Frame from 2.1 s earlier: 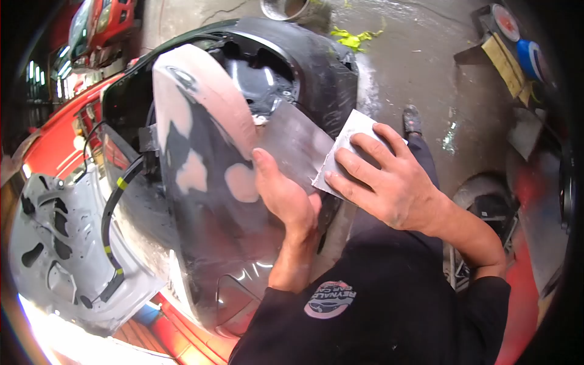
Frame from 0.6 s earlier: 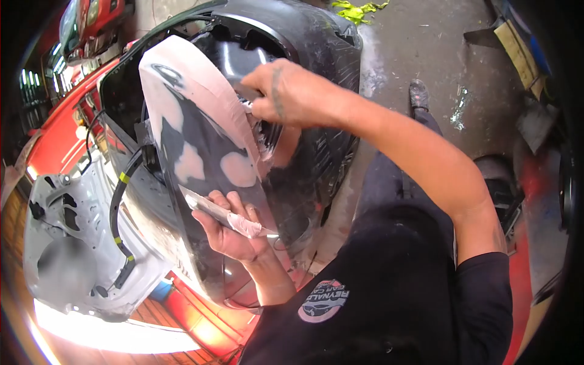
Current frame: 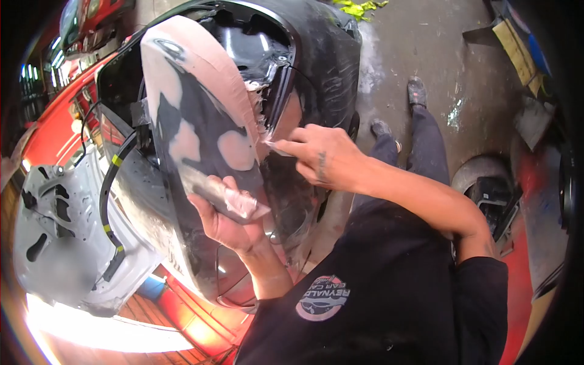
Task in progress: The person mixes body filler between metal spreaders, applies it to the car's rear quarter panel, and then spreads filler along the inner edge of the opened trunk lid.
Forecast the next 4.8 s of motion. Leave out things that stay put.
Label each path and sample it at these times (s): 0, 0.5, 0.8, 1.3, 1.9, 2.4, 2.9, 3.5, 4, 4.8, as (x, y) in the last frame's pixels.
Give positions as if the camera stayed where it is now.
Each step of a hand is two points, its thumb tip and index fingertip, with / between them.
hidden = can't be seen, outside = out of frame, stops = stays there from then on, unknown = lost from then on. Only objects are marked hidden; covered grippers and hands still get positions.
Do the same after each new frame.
square metal spreader with pink filler blob: (222, 194) (223, 189) (237, 200) (234, 204) (206, 229) (161, 213) (163, 243) (182, 256) (185, 255) (188, 248)
rectangular metal filler spreader: (276, 144) (241, 199) (277, 224) (224, 276) (210, 249) (185, 230) (120, 185) (175, 258) (171, 218) (165, 280)
left hand: (188, 195)/(203, 173) (194, 208)/(222, 172) (195, 216)/(217, 178) (215, 208)/(233, 185) (187, 232)/(200, 212) (152, 229)/(156, 201) (160, 256)/(153, 228) (182, 273)/(175, 249) (180, 270)/(172, 246) (184, 265)/(176, 238)
right hand: (305, 159)/(280, 141) (279, 227)/(247, 223) (311, 252)/(281, 248) (263, 293)/(233, 296) (237, 265)/(215, 257) (230, 253)/(190, 249) (144, 185)/(126, 199) (190, 243)/(167, 268) (180, 192)/(160, 225) (190, 273)/(170, 304)

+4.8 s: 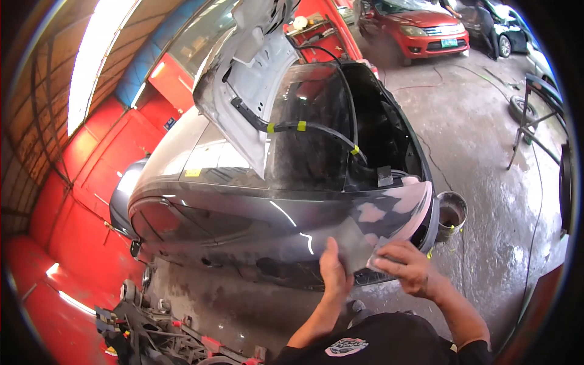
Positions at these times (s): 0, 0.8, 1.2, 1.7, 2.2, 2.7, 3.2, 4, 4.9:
square metal spreader with pink filler blob: (350, 245) (361, 253) (359, 252) (345, 251) (316, 251) (255, 244) (252, 251) (245, 263) (240, 276)
rectangular metal filler spreader: (381, 259) (383, 271) (390, 271) (398, 248) (345, 255) (292, 179) (247, 91) (225, 74) (216, 67)
left hand: (330, 239)/(347, 232) (340, 246)/(358, 244) (339, 244)/(353, 234) (330, 243)/(338, 238) (308, 240)/(318, 239) (239, 237)/(247, 229) (237, 247)/(242, 240) (228, 262)/(235, 254) (224, 274)/(231, 265)
right hand: (396, 275)/(374, 265) (395, 284)/(377, 275) (404, 277)/(383, 266) (404, 267)/(387, 257) (347, 276)/(329, 268) (294, 186)/(292, 160) (255, 94)/(257, 72) (221, 72)/(231, 54) (210, 63)/(213, 53)

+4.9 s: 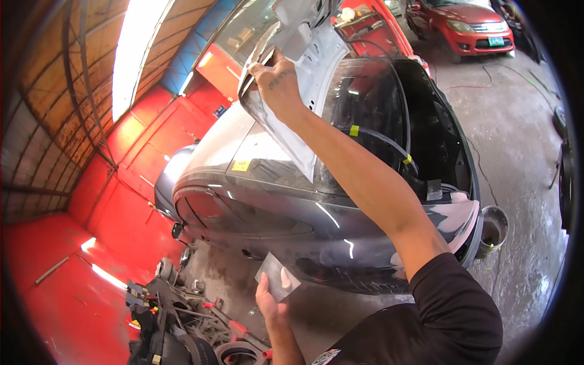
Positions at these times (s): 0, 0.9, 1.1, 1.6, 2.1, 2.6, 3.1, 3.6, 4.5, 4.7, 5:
square metal spreader with pink filler blob: (277, 277) (282, 230) (289, 226) (283, 231) (264, 234) (268, 251) (271, 253) (270, 255) (295, 224) (282, 228) (284, 231)
rectangular metal filler spreader: (261, 68) (299, 196) (313, 210) (318, 221) (319, 119) (284, 58) (275, 53) (257, 55) (322, 213) (324, 195) (320, 230)
left hand: (262, 274)/(270, 265) (260, 233)/(270, 217) (267, 227)/(276, 214) (271, 226)/(278, 220) (239, 233)/(246, 227) (245, 248)/(255, 241) (248, 250)/(258, 242) (246, 252)/(256, 244) (275, 223)/(284, 211) (256, 232)/(266, 218) (260, 232)/(275, 220)
right hand: (254, 64)/(256, 52) (328, 203)/(297, 188) (341, 220)/(313, 216) (339, 239)/(316, 237) (325, 129)/(313, 107) (279, 49)/(284, 57) (270, 45)/(272, 47) (248, 52)/(254, 37) (346, 221)/(320, 221) (348, 201)/(324, 195) (330, 247)/(314, 239)

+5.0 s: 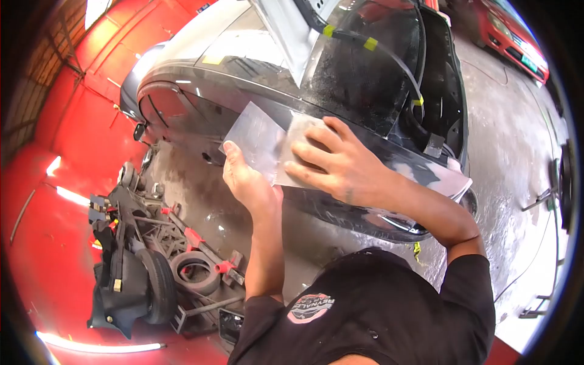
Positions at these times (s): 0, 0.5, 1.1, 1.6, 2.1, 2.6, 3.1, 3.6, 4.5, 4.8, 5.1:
square metal spreader with pink filler blob: (255, 142) (261, 150) (239, 137) (232, 125) (229, 142) (229, 145) (223, 154) (222, 150) (240, 116) (246, 118) (241, 119)
rectangular metal filler spreader: (306, 151) (284, 152) (290, 138) outside outside outside outside outside (295, 89) (299, 126) (283, 124)
left hand: (223, 141)/(245, 126) (239, 143)/(253, 130) (218, 130)/(231, 125) (202, 117)/(215, 107) (200, 135)/(214, 127) (200, 139)/(215, 131) (194, 149)/(209, 140) (193, 146)/(211, 134) (204, 117)/(227, 103) (211, 117)/(236, 106) (217, 114)/(239, 104)
right hand: (314, 177)/(296, 163) (309, 172)/(281, 162) (300, 170)/(279, 157) outside outside outside outside outside (321, 113)/(299, 97) (308, 154)/(287, 141) (315, 150)/(273, 136)

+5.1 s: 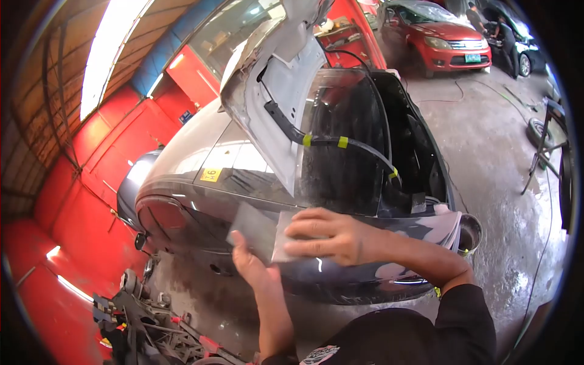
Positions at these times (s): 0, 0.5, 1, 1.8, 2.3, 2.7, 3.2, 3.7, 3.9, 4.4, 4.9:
square metal spreader with pink filler blob: (253, 235) (245, 230) (245, 233) (241, 238) (238, 240) (238, 242) (223, 241) (220, 247) (225, 245) (220, 248) (219, 248)
rectangular metal filler spreader: (294, 236) (310, 219) (284, 259) (271, 261) (265, 268) (263, 269) (314, 154) (313, 76) (308, 59) (299, 53) (298, 42)
left hand: (232, 233)/(248, 221) (218, 232)/(233, 223) (229, 230)/(239, 227) (226, 234)/(238, 232) (225, 237)/(238, 235) (226, 238)/(240, 237) (201, 239)/(213, 231) (197, 243)/(207, 236) (201, 241)/(212, 233) (198, 245)/(205, 236) (200, 245)/(211, 239)
right hand: (322, 250)/(290, 248) (321, 236)/(306, 227) (301, 277)/(281, 268) (284, 281)/(267, 269) (277, 288)/(260, 277) (274, 288)/(259, 277) (310, 175)/(307, 160) (304, 88)/(307, 73) (298, 72)/(307, 52) (287, 68)/(301, 44) (280, 58)/(305, 30)

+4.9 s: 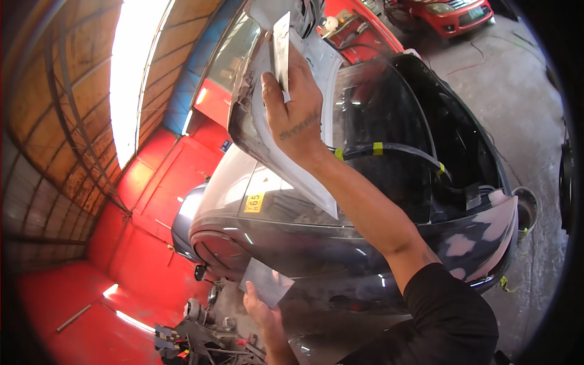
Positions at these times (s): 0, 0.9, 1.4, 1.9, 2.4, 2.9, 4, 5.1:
square metal spreader with pink filler blob: (266, 283) (265, 287) (265, 291) (262, 294) (258, 298) (259, 296) (274, 266) (286, 279)
rectangular metal filler spreader: (281, 55) (252, 53) (249, 66) (239, 95) (231, 108) (231, 128) (310, 254) (315, 281)
left hand: (245, 283)/(257, 275) (247, 288)/(257, 281) (248, 292)/(257, 285) (244, 294)/(254, 287) (240, 298)/(250, 291) (238, 297)/(249, 287) (251, 264)/(260, 250) (268, 275)/(278, 264)
right hand: (269, 80)/(283, 37) (238, 87)/(254, 38) (239, 102)/(251, 53) (234, 124)/(246, 77) (232, 138)/(241, 93) (233, 152)/(234, 107) (330, 263)/(302, 254) (328, 293)/(303, 282)

